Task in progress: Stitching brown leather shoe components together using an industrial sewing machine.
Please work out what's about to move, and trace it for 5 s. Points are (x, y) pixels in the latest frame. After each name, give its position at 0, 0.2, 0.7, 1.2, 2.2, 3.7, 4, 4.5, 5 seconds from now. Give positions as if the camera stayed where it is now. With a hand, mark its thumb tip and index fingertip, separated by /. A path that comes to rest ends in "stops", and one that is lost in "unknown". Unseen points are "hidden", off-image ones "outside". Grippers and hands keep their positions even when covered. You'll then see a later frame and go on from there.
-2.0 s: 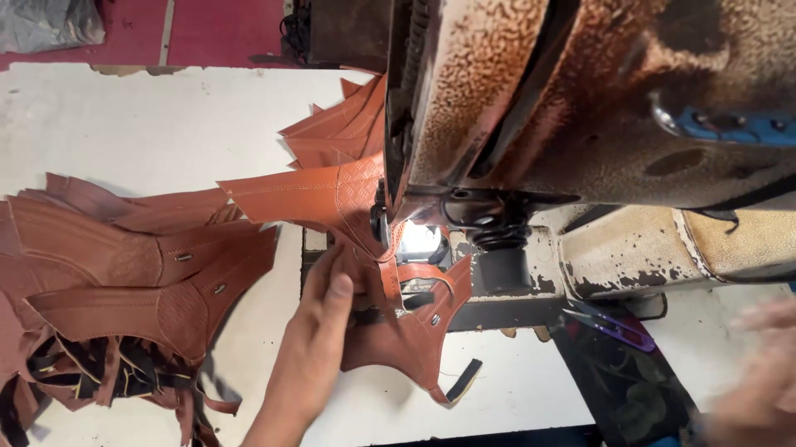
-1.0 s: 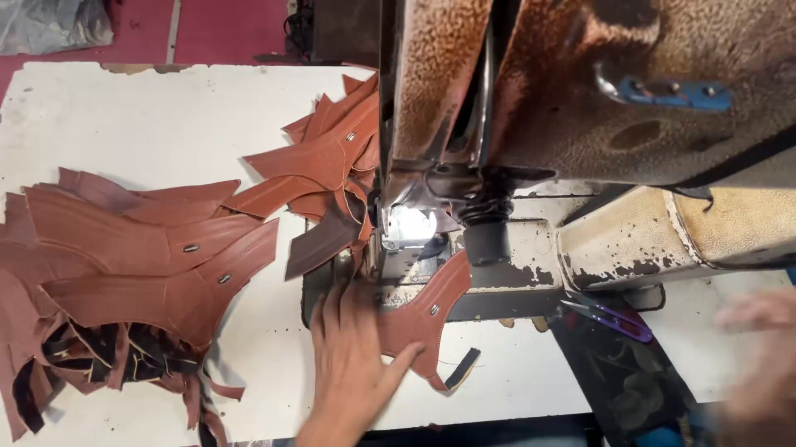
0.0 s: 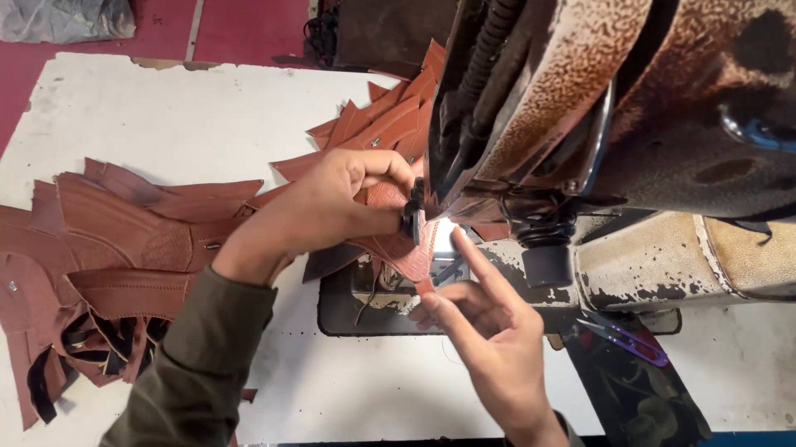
brown leather sandal upper: (398, 236) (400, 234) (384, 220) (361, 181) (413, 293) (428, 261) (425, 257) (423, 258) (404, 248)
left hand: (403, 220)/(417, 199) (405, 221)/(419, 202) (406, 201)/(415, 195) (385, 224)/(403, 218) (396, 267)/(393, 225) (410, 261)/(397, 227) (398, 234)/(405, 198) (399, 196)/(415, 175) (388, 261)/(395, 236)
right hand: (431, 302)/(458, 231) (424, 305)/(443, 252) (430, 302)/(423, 265) (474, 275)/(433, 230) (422, 346)/(440, 279) (448, 291)/(451, 238) (438, 283)/(451, 227) (454, 271)/(465, 226) (514, 315)/(515, 288)

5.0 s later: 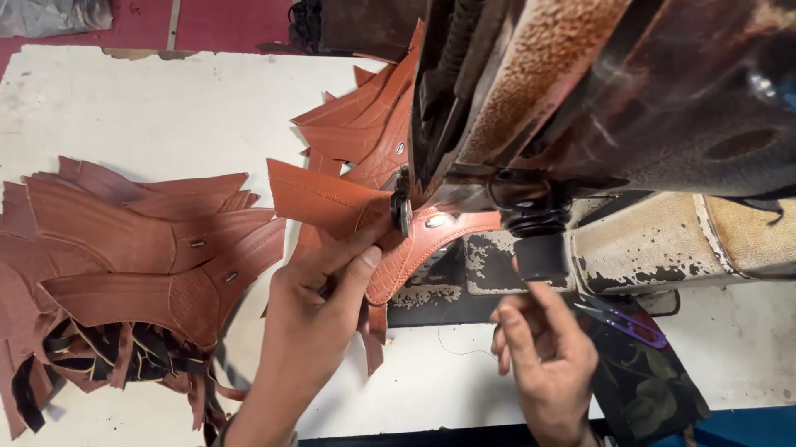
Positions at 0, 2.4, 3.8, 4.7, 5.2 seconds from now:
brown leather sandal upper: (392, 242) (339, 160) stops
stack of brown leather uppers: (131, 236) (131, 236) (86, 265) (412, 437) (392, 422)
left hand: (374, 257)/(382, 229) (238, 315)/(202, 259) (115, 337)/(116, 224) outside/(522, 434) outside/(311, 432)

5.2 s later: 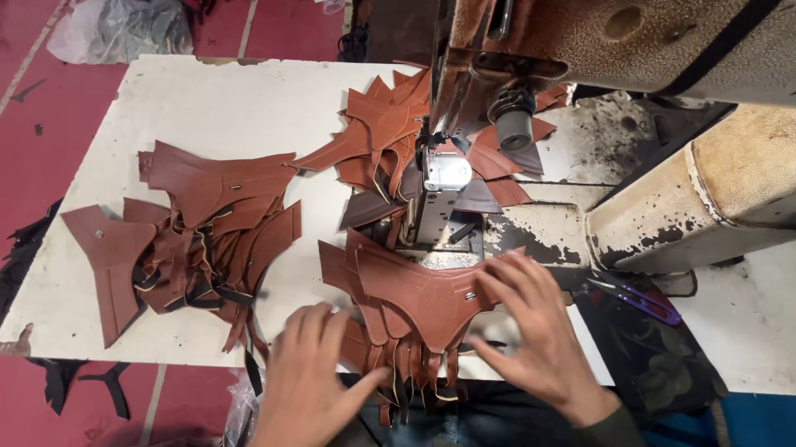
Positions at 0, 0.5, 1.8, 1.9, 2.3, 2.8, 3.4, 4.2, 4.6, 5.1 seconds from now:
stack of brown leather uppers: (410, 302) (415, 289) (413, 285) (415, 275) (392, 238) stops
brown leather sandal upper: hidden hidden hidden hidden (450, 287) (452, 264) (390, 208) (391, 130) (380, 125) (376, 90)
left hand: (387, 365)/(349, 299) (373, 320)/(366, 286) (364, 321)/(358, 294) (413, 310)/(402, 264) (448, 296)/(440, 272) (436, 264)/(416, 218) (413, 237)/(381, 207) (393, 118)/(408, 106) (392, 109)/(406, 103) (385, 110)/(401, 107)
right hand: (477, 337)/(483, 269) (487, 320)/(468, 257) (482, 304)/(450, 248) (478, 300)/(447, 228) (503, 300)/(520, 268) (472, 298)/(482, 282) (450, 241)/(451, 204) (411, 189)/(423, 166) (409, 189)/(420, 167) (431, 169)/(413, 135)

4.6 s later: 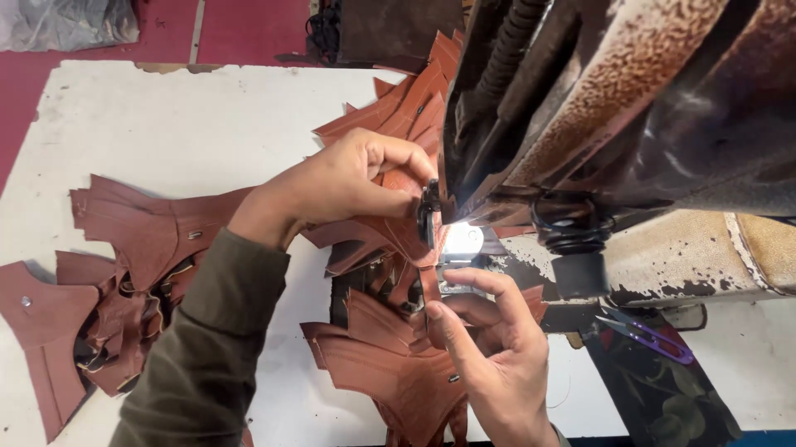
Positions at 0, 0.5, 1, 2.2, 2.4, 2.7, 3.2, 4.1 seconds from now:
brown leather sandal upper: (396, 226) (393, 189) (357, 231) (462, 291) (453, 269) (441, 256) (447, 285) (436, 263)
left hand: (413, 208)/(431, 196) (405, 214)/(425, 205) (395, 256)/(417, 239) (414, 258)/(429, 240) (410, 251)/(425, 234) (406, 246)/(415, 226) (438, 298)/(426, 244) (411, 259)/(428, 236)
right hand: (438, 314)/(450, 278) (475, 305)/(449, 261) (508, 303)/(458, 251) (477, 342)/(491, 261) (493, 309)/(497, 238) (486, 281)/(494, 248) (476, 321)/(481, 262) (521, 248)/(528, 229)

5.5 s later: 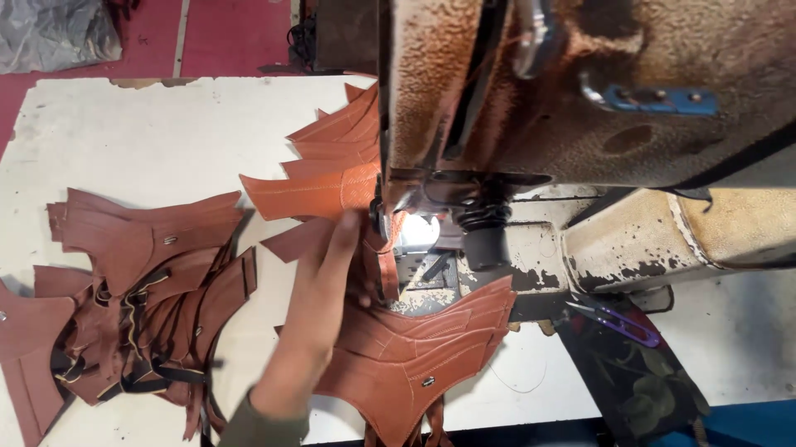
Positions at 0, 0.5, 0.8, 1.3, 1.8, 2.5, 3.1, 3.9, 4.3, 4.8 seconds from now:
brown leather sandal upper: (348, 201) (317, 144) (301, 173) (301, 173) (301, 173) hidden hidden hidden hidden hidden
brown leather sandal upper: (392, 380) (392, 380) (396, 382) (334, 327) (346, 241) (332, 225) (293, 275) (350, 304) (364, 274) (359, 248)
left hand: (347, 220)/(369, 246) (326, 155)/(303, 194) (400, 382)/(371, 334) (347, 339)/(305, 291) (359, 216)/(359, 207) (349, 199)/(356, 197) (323, 266)/(341, 242) (331, 286)/(326, 242) (323, 252)/(341, 231) (329, 239)/(342, 224)

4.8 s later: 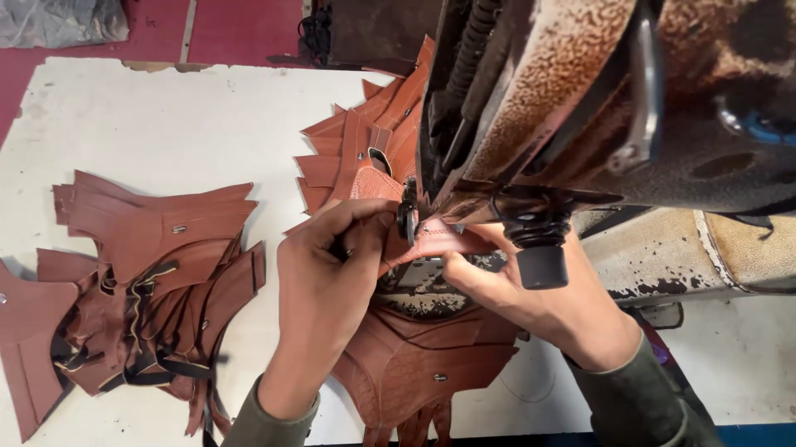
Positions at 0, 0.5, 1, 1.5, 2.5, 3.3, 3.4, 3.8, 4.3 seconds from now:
brown leather sandal upper: (408, 236) (411, 269) (409, 248) (417, 249) (363, 207) (312, 152) (303, 159) stops
brown leather sandal upper: (400, 379) (400, 379) (400, 379) (400, 379) (400, 379) (400, 379) (400, 379) (429, 392) (348, 252)
left hand: (375, 225)/(387, 210) (407, 280)/(396, 237) (391, 232)/(393, 205) (391, 204)/(407, 186) (389, 224)/(404, 209) (335, 199)/(305, 161) (392, 287)/(365, 259) (406, 416)/(400, 372) (365, 219)/(378, 173)
right hand: (448, 269)/(452, 220) (448, 303)/(450, 247) (437, 283)/(449, 229) (461, 274)/(460, 230) (580, 329)/(567, 298) unknown

